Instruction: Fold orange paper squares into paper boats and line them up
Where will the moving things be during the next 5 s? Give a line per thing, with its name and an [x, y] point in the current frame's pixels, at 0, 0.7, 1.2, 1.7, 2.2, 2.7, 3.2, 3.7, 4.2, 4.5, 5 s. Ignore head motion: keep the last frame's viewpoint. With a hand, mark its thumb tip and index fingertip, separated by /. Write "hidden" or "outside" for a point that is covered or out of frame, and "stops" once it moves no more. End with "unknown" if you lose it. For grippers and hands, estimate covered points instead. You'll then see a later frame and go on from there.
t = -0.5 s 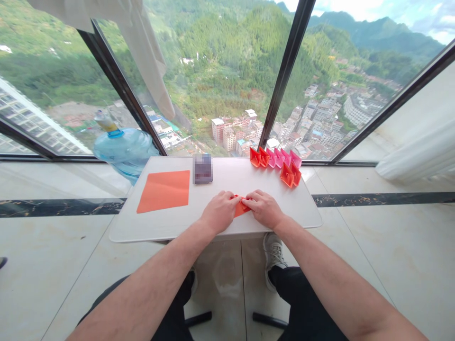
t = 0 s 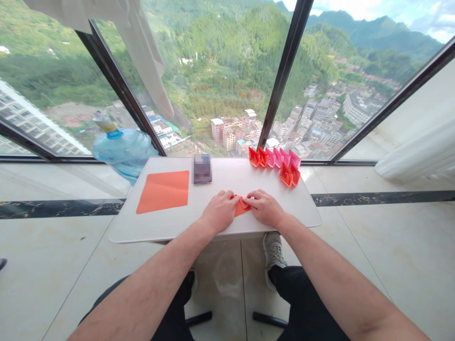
left hand: [235, 204]/[240, 200] [236, 206]/[241, 201] [241, 209]/[244, 204] [241, 209]/[244, 203] [240, 208]/[242, 205] [236, 208]/[242, 204] [241, 211]/[244, 204] [244, 210]/[243, 206] stops
right hand: [251, 203]/[242, 202] [253, 205]/[243, 203] [252, 206]/[242, 203] [252, 205]/[244, 204] [252, 206]/[245, 207] [252, 206]/[245, 208] [252, 206]/[247, 208] [247, 203]/[248, 207] [252, 199]/[248, 194] [257, 196]/[254, 188] [250, 201]/[250, 193]

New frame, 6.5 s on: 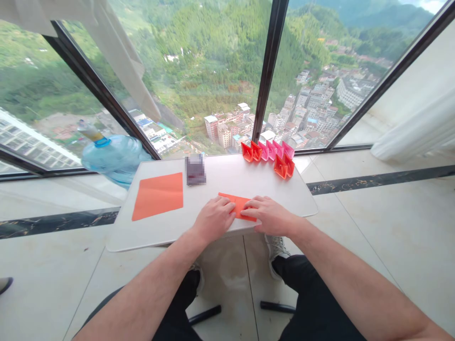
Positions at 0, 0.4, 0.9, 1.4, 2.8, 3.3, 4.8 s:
partly folded orange paper boat: [240, 206] [239, 205] [237, 193] [234, 193] stops
left hand: [233, 212]/[234, 214] [231, 207]/[236, 207] [236, 208]/[238, 202] [237, 210]/[239, 196] stops
right hand: [254, 228]/[241, 218] [250, 219]/[244, 220] [255, 194]/[246, 198] [245, 190]/[245, 189] [243, 190]/[250, 186] [249, 187]/[255, 185] [240, 185]/[248, 185]

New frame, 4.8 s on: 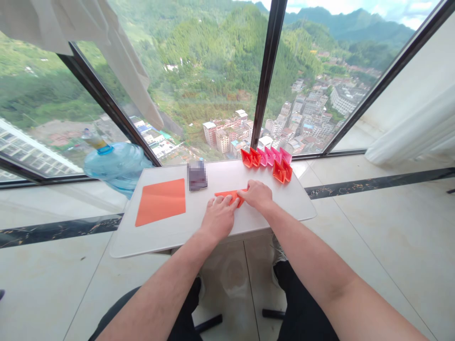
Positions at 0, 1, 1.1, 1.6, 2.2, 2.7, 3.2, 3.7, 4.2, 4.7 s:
partly folded orange paper boat: [234, 197] [234, 204] stops
left hand: [231, 210]/[240, 200] [228, 203]/[227, 200] [228, 204]/[227, 199] [228, 205]/[229, 201] [227, 205]/[228, 201] [226, 204]/[229, 198] [220, 201]/[226, 202] [220, 202]/[227, 205] [219, 205]/[224, 209] [231, 210]/[232, 200]
right hand: [241, 190]/[248, 190] [239, 199]/[236, 196] [239, 199]/[236, 196] [239, 200]/[236, 198] [239, 200]/[235, 198] [238, 198]/[235, 199] [242, 196]/[240, 198] [245, 197]/[240, 201] [247, 200]/[242, 202] [249, 201]/[243, 200]

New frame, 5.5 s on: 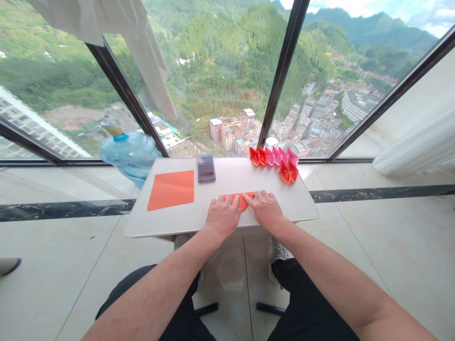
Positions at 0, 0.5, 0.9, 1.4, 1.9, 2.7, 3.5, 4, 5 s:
partly folded orange paper boat: [241, 201] [239, 201] [239, 201] [241, 200] [238, 199] [241, 198] [241, 186] [242, 205] [240, 207]
left hand: [237, 208]/[237, 199] [242, 212]/[236, 196] [242, 212]/[236, 196] [242, 212]/[235, 196] [242, 212]/[232, 195] [244, 209]/[243, 196] [234, 187]/[237, 191] [231, 197]/[233, 198] [226, 199]/[233, 202]
right hand: [253, 204]/[245, 196] [252, 205]/[241, 196] [251, 205]/[241, 196] [260, 202]/[256, 196] [245, 200]/[245, 199] [245, 198]/[246, 195] [246, 183]/[245, 183] [245, 198]/[245, 198] [249, 197]/[244, 199]

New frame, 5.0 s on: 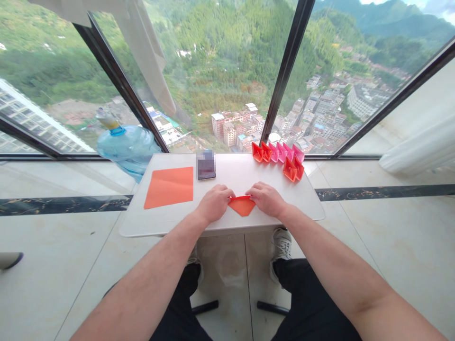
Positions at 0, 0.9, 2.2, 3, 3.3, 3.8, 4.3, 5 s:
left hand: [227, 198]/[235, 200] [233, 213]/[235, 211] [244, 220]/[235, 201] [245, 219]/[241, 199] stops
right hand: [251, 196]/[246, 198] [252, 200]/[248, 205] [252, 201]/[249, 204] [254, 200]/[249, 203] [260, 198]/[253, 197] [260, 195]/[257, 197] [261, 196]/[258, 199] [265, 199]/[256, 196]

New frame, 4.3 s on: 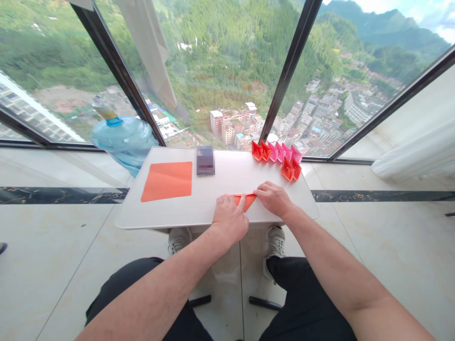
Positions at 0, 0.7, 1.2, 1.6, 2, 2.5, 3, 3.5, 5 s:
partly folded orange paper boat: [243, 202] [244, 201] [243, 201] [244, 201] [243, 203] [240, 202] [238, 202] [238, 201] [233, 187]
left hand: [244, 215]/[243, 195] [244, 215]/[242, 194] [243, 215]/[242, 195] [243, 215]/[242, 195] [242, 216]/[236, 197] [241, 216]/[230, 197] [241, 215]/[228, 194] [228, 198]/[227, 194] [234, 194]/[236, 177]
right hand: [259, 194]/[256, 197] [263, 197]/[254, 194] [258, 199]/[256, 200] [258, 202]/[255, 200] [256, 203]/[251, 196] [254, 206]/[250, 197] [248, 196]/[248, 196] [245, 199]/[244, 197] [236, 195]/[230, 190]

